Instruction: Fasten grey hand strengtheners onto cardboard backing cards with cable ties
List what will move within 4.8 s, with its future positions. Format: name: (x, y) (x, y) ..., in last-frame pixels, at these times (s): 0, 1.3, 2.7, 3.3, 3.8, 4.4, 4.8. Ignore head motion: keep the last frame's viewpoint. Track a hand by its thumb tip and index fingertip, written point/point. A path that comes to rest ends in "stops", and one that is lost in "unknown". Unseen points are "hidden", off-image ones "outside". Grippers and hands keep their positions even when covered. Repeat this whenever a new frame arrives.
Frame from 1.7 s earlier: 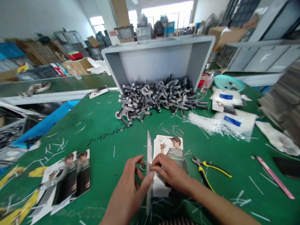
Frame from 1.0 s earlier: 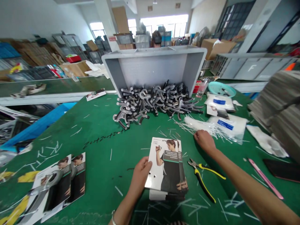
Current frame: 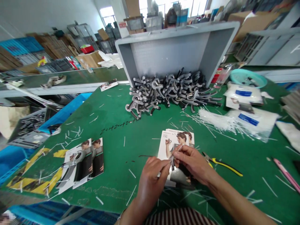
printed cardboard backing card: (172, 159) (165, 164) (179, 169) (176, 174) (173, 174) (169, 175) (168, 153)
white cable tie: (172, 156) (171, 143) (172, 142) (167, 147) (167, 148) (159, 157) (155, 158)
left hand: (169, 166)/(173, 164) (155, 152)/(156, 150) (158, 157)/(157, 157) (157, 158)/(162, 157) (160, 163)/(163, 161) (153, 151)/(154, 146) (156, 151)/(155, 150)
right hand: (174, 153)/(174, 157) (167, 142)/(164, 143) (167, 145)/(167, 147) (165, 148)/(165, 150) (166, 150)/(163, 151) (160, 159)/(161, 160) (186, 123)/(182, 123)

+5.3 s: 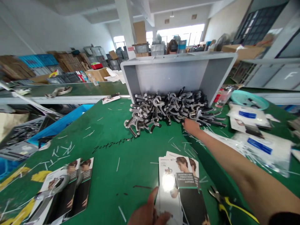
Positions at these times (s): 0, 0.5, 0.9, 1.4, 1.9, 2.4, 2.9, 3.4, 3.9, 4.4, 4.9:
printed cardboard backing card: (178, 194) (180, 202) stops
grey hand strengthener: (191, 120) (182, 175) (179, 195) (179, 196) (180, 195) (180, 193) (178, 194) (178, 190) stops
left hand: (161, 208)/(155, 188) (170, 184)/(169, 164) (170, 196)/(173, 186) (177, 183)/(183, 180) (180, 187)/(182, 187) (179, 187)/(183, 187) (180, 185)/(181, 188) outside/(190, 219) (165, 222)/(167, 214) (172, 213)/(173, 210) (173, 215)/(174, 214)
right hand: (183, 123)/(185, 123) (204, 182)/(192, 195) (195, 203)/(189, 191) (185, 203)/(185, 207) (185, 197)/(186, 202) (184, 200)/(185, 205) (184, 190)/(181, 186) (186, 189)/(183, 183) (180, 221)/outside (179, 213)/(178, 213) (184, 219)/(187, 224)

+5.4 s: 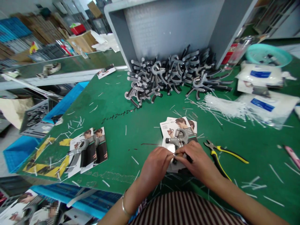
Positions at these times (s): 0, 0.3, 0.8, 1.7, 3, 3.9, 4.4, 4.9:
printed cardboard backing card: (177, 144) (177, 144) (177, 144) (168, 146) (168, 147) (167, 131) (114, 143) (66, 155)
grey hand strengthener: (178, 141) (178, 140) (177, 140) (168, 144) (170, 145) (165, 130) (117, 140) (66, 151)
yellow and black cutting pliers: (220, 154) (220, 154) (220, 154) hidden (187, 167) (171, 169) (226, 145) (221, 153)
left hand: (172, 156)/(173, 159) (173, 160)/(173, 164) (174, 161)/(173, 152) (160, 149)/(157, 136) (161, 146)/(158, 137) (156, 139)/(156, 134) unknown
right hand: (176, 157)/(177, 156) (178, 160)/(178, 162) (177, 159)/(177, 162) unknown

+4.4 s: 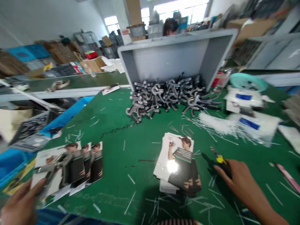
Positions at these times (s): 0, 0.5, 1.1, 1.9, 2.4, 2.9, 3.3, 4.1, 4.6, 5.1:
printed cardboard backing card: (116, 159) (64, 170) stops
printed cardboard backing card: (176, 162) (176, 162) (176, 162) (163, 156) (158, 163) (158, 160) (162, 162) (167, 166) stops
grey hand strengthener: (119, 155) (64, 166) stops
yellow and black cutting pliers: (223, 164) (218, 172) stops
white cable tie: hidden (215, 133) (208, 172) (197, 154) (171, 152) (169, 155) (168, 158) (171, 158) (172, 158) (170, 160)
right hand: (216, 172)/(221, 166) (216, 139)/(217, 140) (214, 173)/(215, 175) (197, 150)/(194, 148) (173, 154)/(170, 151) (169, 155)/(167, 155) (166, 158)/(165, 160) (171, 158)/(168, 157) (172, 158)/(171, 159) (171, 159)/(169, 160)

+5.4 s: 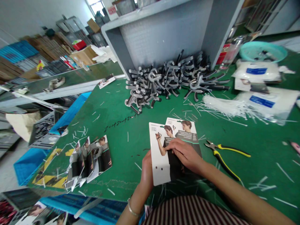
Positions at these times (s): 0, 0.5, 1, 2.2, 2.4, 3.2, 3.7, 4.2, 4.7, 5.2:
printed cardboard backing card: (167, 153) (162, 152) (173, 149) (179, 164) (179, 165) (180, 163) (185, 191) (178, 143) (184, 158) (187, 162)
white cable tie: (169, 149) (168, 148) (174, 153) hidden hidden hidden hidden hidden hidden hidden
white cable tie: hidden hidden (200, 111) (183, 153) (180, 146) (180, 140) (184, 151) (173, 111) (170, 132) (171, 134)
left hand: (162, 156)/(164, 157) (150, 149)/(152, 144) (168, 146)/(167, 141) (162, 149)/(164, 145) (162, 149)/(164, 144) (164, 147)/(166, 143) (166, 162)/(169, 163) (164, 135)/(160, 131) (155, 163)/(161, 161) (160, 152)/(165, 153)
right hand: (173, 149)/(165, 151) (167, 148)/(166, 151) (200, 114)/(199, 116) (173, 150)/(171, 151) (173, 149)/(172, 149) (171, 144)/(171, 145) (173, 162)/(173, 162) (166, 127)/(165, 128) (168, 138)/(168, 140) (169, 138)/(168, 139)

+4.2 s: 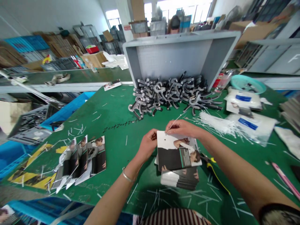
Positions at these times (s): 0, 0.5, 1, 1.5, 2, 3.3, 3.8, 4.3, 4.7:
printed cardboard backing card: (177, 151) (182, 166) (184, 169) (177, 171) (178, 171) (171, 152) (175, 157) (174, 155) (170, 150)
white cable tie: (175, 121) (170, 141) (171, 142) (169, 149) (168, 150) (159, 158) (172, 163) stops
left hand: (165, 142)/(162, 138) (154, 168)/(159, 167) (160, 158)/(164, 160) (160, 162)/(165, 160) (162, 163)/(167, 165) (156, 151)/(155, 149) (160, 160)/(159, 154) (154, 151)/(157, 150) (157, 147)/(161, 149)
right hand: (168, 135)/(167, 136) (168, 145)/(168, 148) (170, 145)/(168, 147) (170, 152)/(167, 153) (170, 150)/(167, 152) (174, 135)/(170, 133) (155, 115)/(153, 115) (153, 111)/(152, 106) (126, 112)/(124, 107)

